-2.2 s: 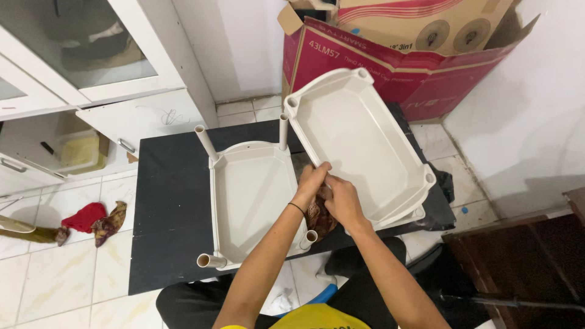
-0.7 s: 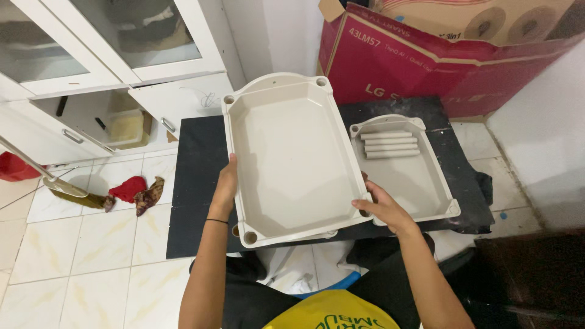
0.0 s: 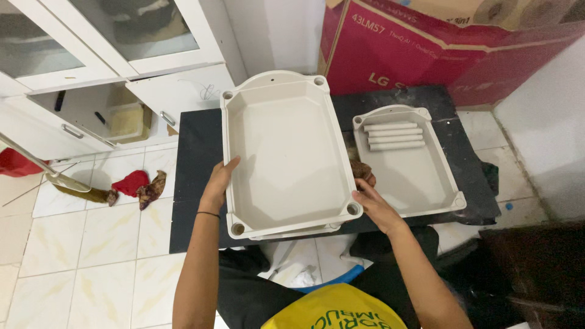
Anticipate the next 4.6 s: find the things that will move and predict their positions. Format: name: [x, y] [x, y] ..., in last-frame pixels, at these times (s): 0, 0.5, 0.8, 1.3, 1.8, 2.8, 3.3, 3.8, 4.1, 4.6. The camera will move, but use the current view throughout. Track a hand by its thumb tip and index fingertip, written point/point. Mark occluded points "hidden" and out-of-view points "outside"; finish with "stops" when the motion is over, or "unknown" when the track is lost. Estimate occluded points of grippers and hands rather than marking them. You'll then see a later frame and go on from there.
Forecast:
white plastic rack tray: [289, 155] [291, 158] [291, 158] [291, 158] [292, 147] [315, 96] [348, 82] [305, 70] [320, 71] [314, 81]
brown and purple patterned cloth: [362, 173] [367, 164] [368, 166] [376, 150] [285, 187] [289, 138] [261, 181] [265, 176] [273, 174] [310, 171]
left hand: [237, 159]/[238, 163] [209, 173]/[215, 168] [195, 218]/[199, 220] [294, 252]/[303, 243] [293, 210]/[300, 203] [307, 222]/[311, 208] [298, 195]/[309, 187] [252, 188]/[275, 172] [259, 187]/[272, 168] [258, 205]/[264, 167]
right hand: [355, 191]/[351, 182] [346, 198]/[350, 182] [341, 199]/[342, 189] [394, 171]/[389, 164] [324, 203]/[320, 189] [319, 182]/[306, 139] [287, 204]/[274, 183] [298, 209]/[294, 177] [304, 210]/[295, 182] [341, 170]/[364, 136]

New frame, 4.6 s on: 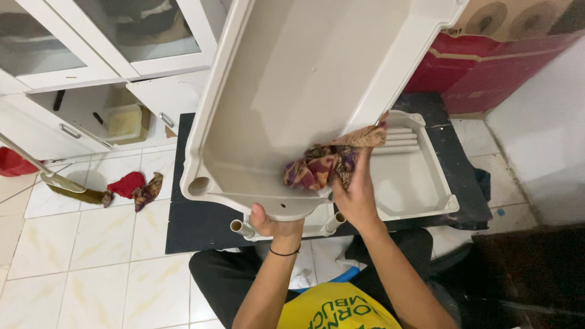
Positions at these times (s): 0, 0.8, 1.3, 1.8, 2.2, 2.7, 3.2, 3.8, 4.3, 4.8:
white plastic rack tray: [315, 87] [320, 100] [318, 108] [306, 105] [302, 116] [287, 111] [276, 110] [291, 116] [283, 112] [282, 105]
brown and purple patterned cloth: [331, 163] [340, 159] [368, 143] [330, 163] [362, 153] [355, 158] [364, 166] [321, 202] [341, 178] [345, 214]
left hand: [256, 206]/[263, 169] [303, 214]/[295, 197] [275, 209]/[286, 213] [259, 197]/[264, 185] [230, 213]/[237, 188] [295, 177]/[290, 180] [275, 185]/[278, 190] [289, 180]/[289, 180] [270, 184]/[277, 181] [255, 172]/[250, 171]
right hand: [338, 175]/[362, 142] [343, 161]/[339, 149] [369, 143]/[369, 133] [332, 170]/[337, 153] [368, 155]/[374, 140] [364, 159]/[367, 147] [390, 162]/[411, 141] [340, 192]/[333, 186] [355, 170]/[345, 159] [362, 202]/[356, 189]

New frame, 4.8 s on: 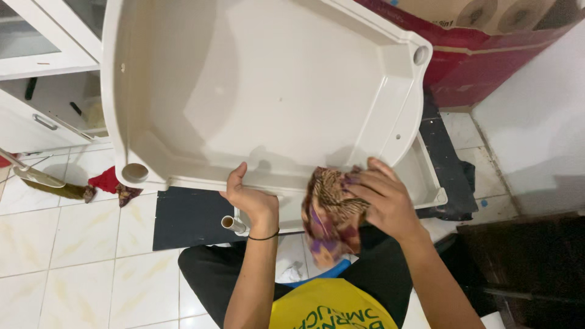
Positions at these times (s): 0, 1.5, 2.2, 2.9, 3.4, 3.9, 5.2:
white plastic rack tray: [270, 99] [265, 101] [293, 121] [333, 107] [305, 96] [300, 97] [291, 99]
brown and purple patterned cloth: [336, 210] [360, 188] [401, 173] [377, 179] [356, 178] [234, 203] [234, 203]
left hand: [243, 170]/[238, 169] [282, 188]/[270, 179] [259, 206]/[261, 193] [283, 207]/[283, 186] [265, 200]/[265, 189] [261, 191]/[253, 179] [256, 193]/[259, 185]
right hand: [354, 199]/[348, 186] [350, 176]/[344, 177] [375, 166]/[384, 159] [367, 156]/[374, 149] [360, 164]/[357, 166] [335, 185]/[327, 179] [277, 188]/[279, 175]

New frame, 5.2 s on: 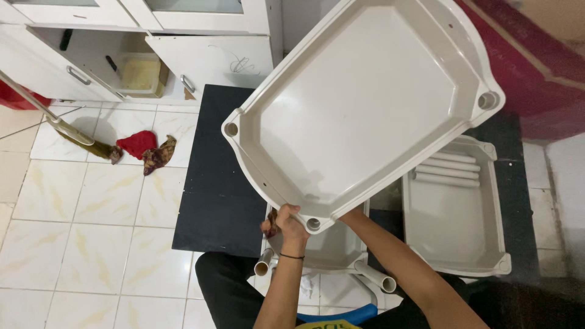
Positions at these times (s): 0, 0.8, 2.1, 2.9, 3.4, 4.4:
white plastic rack tray: [356, 108] [405, 111] [418, 225] [440, 226] [444, 234] [427, 210]
brown and purple patterned cloth: [269, 225] [516, 235] [437, 275] [457, 263] [447, 296] [383, 302]
left hand: [292, 207]/[297, 198] [312, 228]/[306, 198] [324, 267]/[326, 248] [333, 267]/[334, 249] [339, 268]/[340, 242] [329, 246]/[324, 233]
right hand: [313, 201]/[318, 185] [441, 184]/[472, 153] [399, 258]/[396, 240] [401, 243]/[415, 222] [413, 292]/[405, 272] [361, 312]/[361, 306]

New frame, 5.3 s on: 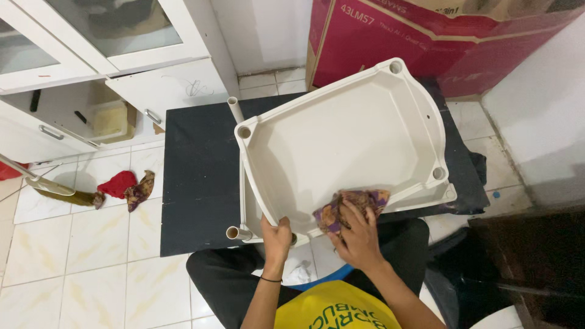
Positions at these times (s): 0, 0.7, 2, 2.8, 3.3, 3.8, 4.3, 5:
white plastic rack tray: [340, 151] [341, 145] [331, 152] [334, 152] [373, 165] [340, 153] [348, 158] [344, 160]
brown and purple patterned cloth: [351, 208] [325, 212] [383, 195] [383, 177] [319, 188] [379, 157] [359, 159] [374, 147]
left hand: [285, 219]/[283, 208] [279, 218]/[280, 210] [263, 215]/[266, 217] [263, 215]/[265, 215] [277, 209]/[279, 200] [265, 213]/[267, 214] [268, 215]/[270, 216] [266, 219]/[268, 218]
right hand: [331, 235]/[336, 225] [305, 239]/[308, 223] [354, 207]/[360, 198] [355, 188]/[369, 164] [300, 215]/[304, 199] [355, 166]/[368, 139] [338, 173]/[347, 148] [353, 157]/[368, 128]

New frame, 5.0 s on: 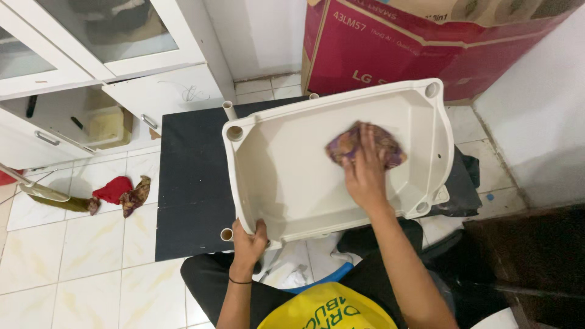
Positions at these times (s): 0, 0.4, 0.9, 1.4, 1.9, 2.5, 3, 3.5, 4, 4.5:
white plastic rack tray: [336, 162] [322, 153] [306, 165] [293, 162] [287, 173] [288, 165] [285, 165] [292, 170] [288, 153] [292, 154]
brown and purple patterned cloth: [366, 148] [329, 186] [407, 177] [396, 192] [377, 200] [357, 227] [329, 243] [319, 243] [349, 227] [330, 249]
left hand: [260, 221]/[263, 220] [257, 220]/[259, 219] [245, 230]/[246, 224] [213, 210]/[214, 205] [205, 193]/[206, 184] [205, 157]/[200, 150] [206, 150]/[188, 144] [229, 155]/[218, 136] [190, 225]/[194, 208] [291, 219]/[280, 206]
right hand: [345, 158]/[359, 130] [322, 204]/[316, 195] [402, 164]/[421, 155] [383, 179]/[391, 166] [367, 191]/[376, 178] [345, 216]/[364, 202] [317, 235]/[343, 212] [309, 236]/[336, 216] [340, 219]/[369, 205] [321, 243]/[351, 224]

